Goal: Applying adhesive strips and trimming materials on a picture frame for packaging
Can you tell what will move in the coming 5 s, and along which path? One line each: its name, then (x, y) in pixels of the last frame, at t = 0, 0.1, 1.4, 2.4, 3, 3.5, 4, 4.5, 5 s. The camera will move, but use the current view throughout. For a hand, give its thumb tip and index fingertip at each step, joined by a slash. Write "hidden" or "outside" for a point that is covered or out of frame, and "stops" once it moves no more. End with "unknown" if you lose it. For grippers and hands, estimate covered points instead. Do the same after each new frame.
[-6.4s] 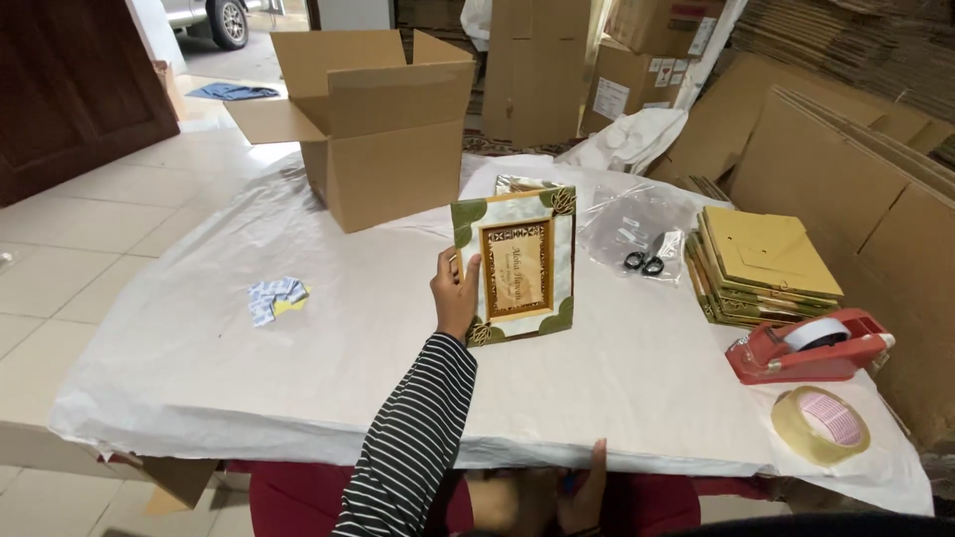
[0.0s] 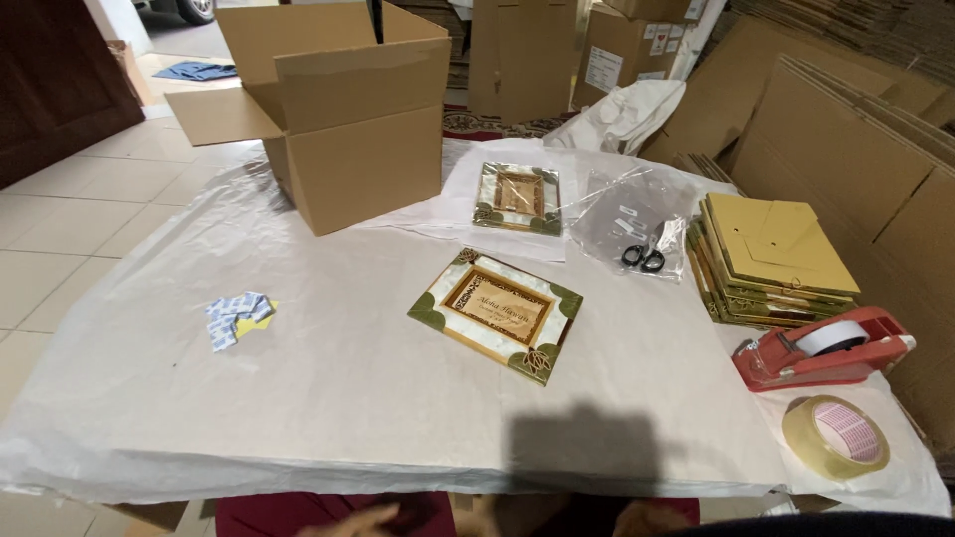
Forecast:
green and gold picture frame: (497, 312) (497, 312) (504, 296) (485, 253) (499, 240) (498, 256) (515, 256) (514, 259) (510, 251)
small pink and orange cloth: hidden hidden (472, 279) (467, 256) (520, 233) (510, 235) (541, 232) (570, 218) (495, 249)

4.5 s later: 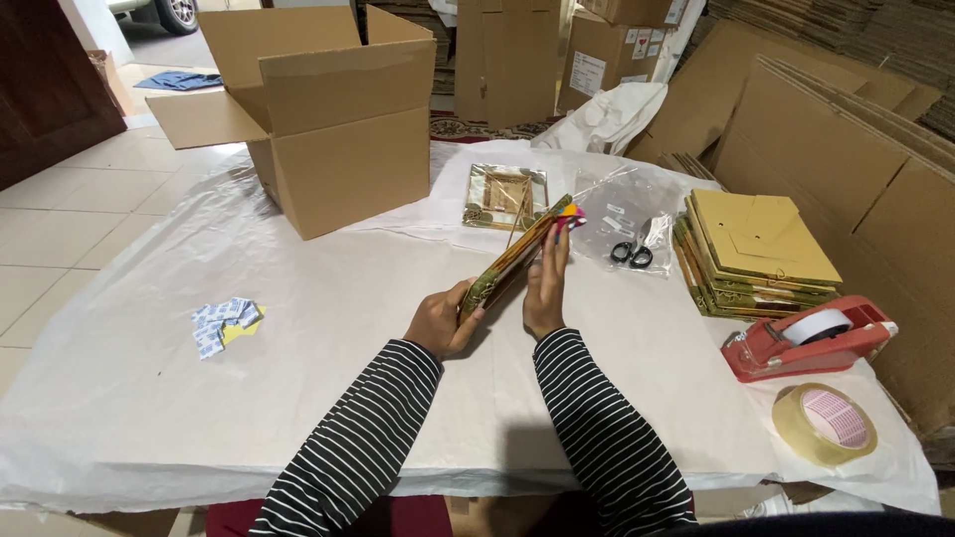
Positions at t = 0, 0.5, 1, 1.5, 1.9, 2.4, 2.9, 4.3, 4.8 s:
green and gold picture frame: (513, 260) (509, 252) (505, 259) (509, 260) (505, 260) (497, 261) (487, 263) stops
small pink and orange cloth: (569, 218) (494, 251) (555, 218) (565, 217) (553, 232) (539, 242) (519, 258) (508, 293) (449, 358)
left hand: (483, 312)/(474, 279) (468, 301)/(456, 268) (472, 304)/(463, 273) (472, 309)/(463, 278) (467, 304)/(458, 271) (467, 301)/(453, 265) (459, 299)/(440, 263) stops
right hand: (533, 268)/(551, 224) (471, 335)/(478, 273) (523, 267)/(539, 224) (536, 263)/(551, 222) (544, 252)/(550, 226) (516, 268)/(528, 241) (507, 277)/(518, 252) (509, 298)/(510, 287) (452, 349)/(448, 336)

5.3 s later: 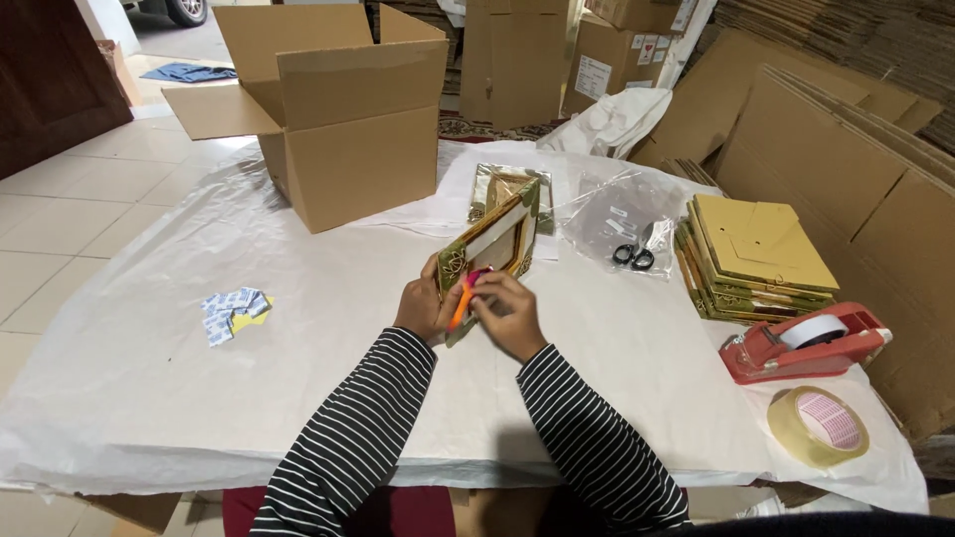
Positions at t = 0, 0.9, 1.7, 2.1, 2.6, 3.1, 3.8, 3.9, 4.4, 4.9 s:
left hand: (457, 287)/(440, 253) (469, 293)/(447, 252) (463, 291)/(445, 253) (475, 299)/(448, 253) (478, 298)/(451, 251) (484, 303)/(447, 252) (474, 303)/(443, 248) stops

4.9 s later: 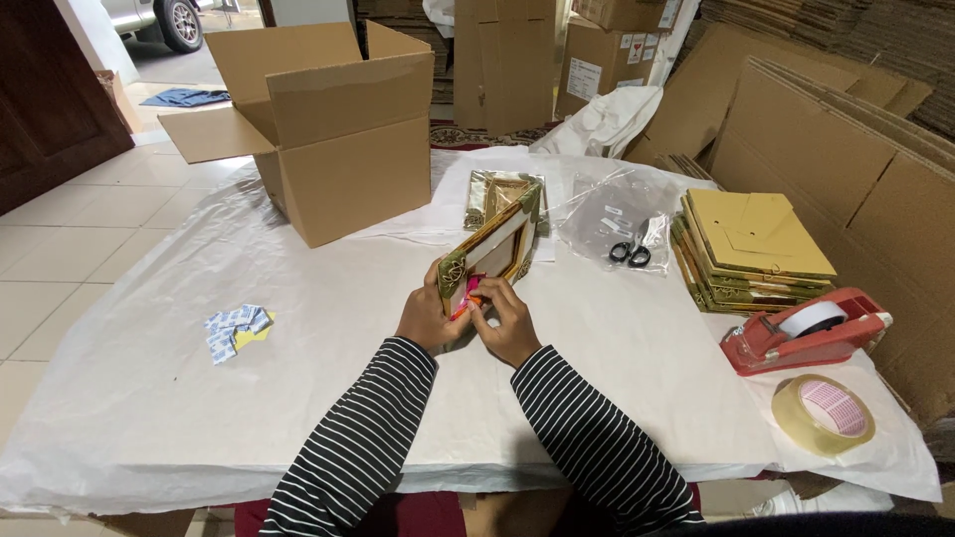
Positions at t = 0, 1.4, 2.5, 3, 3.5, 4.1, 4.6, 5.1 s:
small pink and orange cloth: (469, 295) (470, 294) (478, 293) (474, 294) (485, 287) (484, 293) (473, 294) (495, 279)
left hand: (470, 307)/(444, 258) (471, 307)/(449, 261) (477, 311)/(452, 265) (474, 309)/(445, 263) (459, 299)/(426, 264) (461, 296)/(449, 272) stops
right hand: (470, 302)/(470, 294) (476, 297)/(472, 290) (475, 308)/(475, 299) (469, 312)/(471, 297) (481, 288)/(484, 270) (484, 294)/(480, 287) (475, 301)/(470, 295) (499, 282)/(495, 272)

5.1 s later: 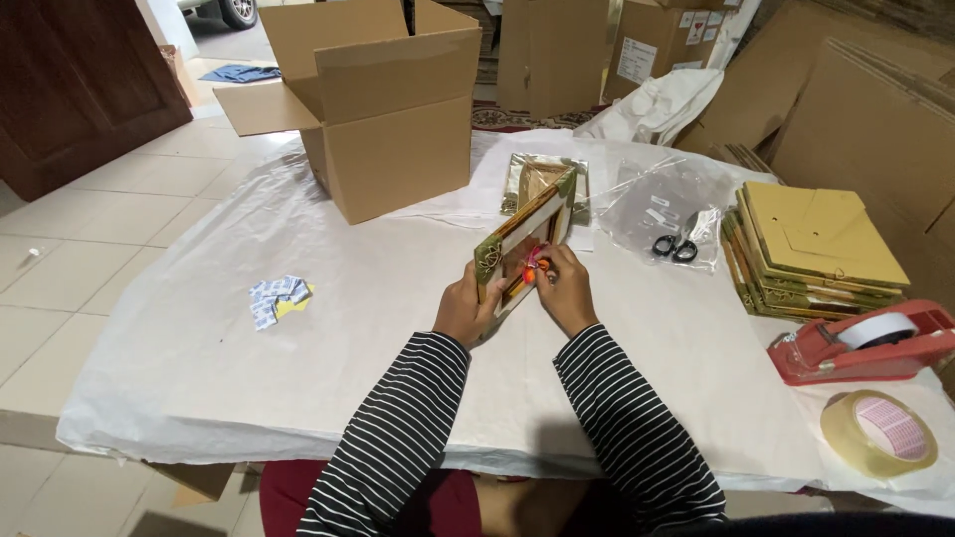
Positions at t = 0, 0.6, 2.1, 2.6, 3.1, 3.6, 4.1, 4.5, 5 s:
small pink and orange cloth: (534, 267) (551, 249) (550, 258) (541, 273) (531, 279) (534, 266) (518, 303) (521, 271) (517, 306)
right hand: (538, 270)/(535, 259) (550, 251)/(551, 242) (547, 251)/(551, 244) (540, 270)/(543, 260) (536, 272)/(537, 260) (529, 267)/(532, 257) (513, 294)/(511, 281) (514, 277)/(522, 262) (512, 301)/(513, 296)

